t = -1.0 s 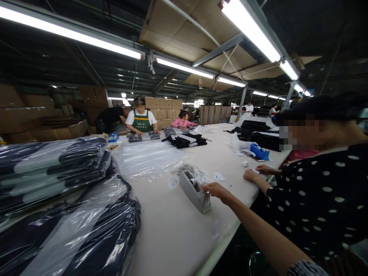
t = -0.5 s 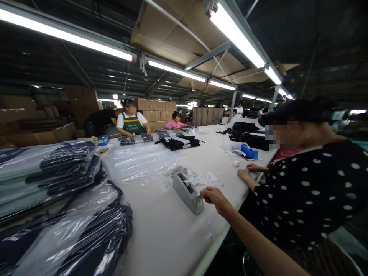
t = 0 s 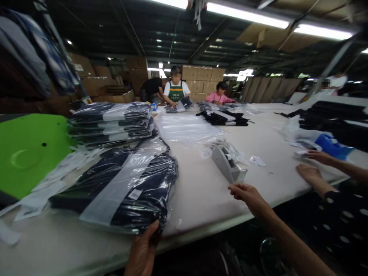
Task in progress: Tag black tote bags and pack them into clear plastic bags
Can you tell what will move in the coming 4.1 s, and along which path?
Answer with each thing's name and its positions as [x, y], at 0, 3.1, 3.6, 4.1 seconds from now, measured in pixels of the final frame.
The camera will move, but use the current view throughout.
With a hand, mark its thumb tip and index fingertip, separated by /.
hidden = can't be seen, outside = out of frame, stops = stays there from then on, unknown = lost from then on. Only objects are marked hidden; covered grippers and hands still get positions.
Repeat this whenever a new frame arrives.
black tote in clear plastic bag: [121, 186] [144, 165] [136, 182] [151, 189]

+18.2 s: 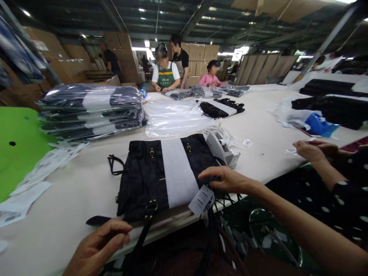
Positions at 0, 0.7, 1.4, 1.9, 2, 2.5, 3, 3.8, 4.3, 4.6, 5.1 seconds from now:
white barcode hang tags: [202, 200] [207, 203] [207, 213] [198, 185] [199, 181] [199, 174] [197, 170] [201, 173] [198, 167] [198, 166] [195, 171]
right hand: [212, 183]/[199, 177] [215, 197]/[208, 192] [225, 212]/[209, 200] [213, 178]/[211, 179] [212, 176]/[210, 176] [209, 167]/[208, 171] [204, 166]/[203, 170] [202, 169]/[200, 169] [200, 166]/[201, 168] [201, 165]/[203, 167] [199, 171]/[197, 171]

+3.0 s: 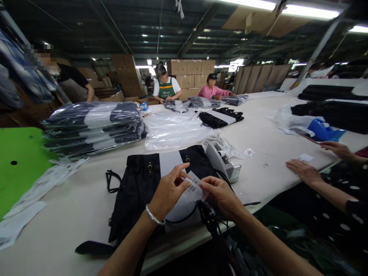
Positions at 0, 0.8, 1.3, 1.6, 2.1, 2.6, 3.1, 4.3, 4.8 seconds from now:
black tote with white paper band: [166, 188] [166, 188] [166, 188] [166, 188] [166, 188] [166, 188] [166, 188] [170, 190] [172, 192]
left hand: [189, 182]/[189, 166] [193, 179]/[201, 183] [180, 189]/[185, 179] [189, 198]/[195, 194] [191, 193]/[192, 194] [191, 195]/[191, 195] [191, 195]/[192, 196] [187, 186]/[187, 195] [183, 156]/[187, 161]
right hand: [201, 183]/[201, 186] [199, 185]/[198, 185] [199, 181]/[199, 182] [200, 179]/[202, 181] [198, 185]/[197, 186] [202, 192]/[201, 190] [196, 195]/[195, 196] [200, 208]/[190, 192] [187, 172]/[186, 169]

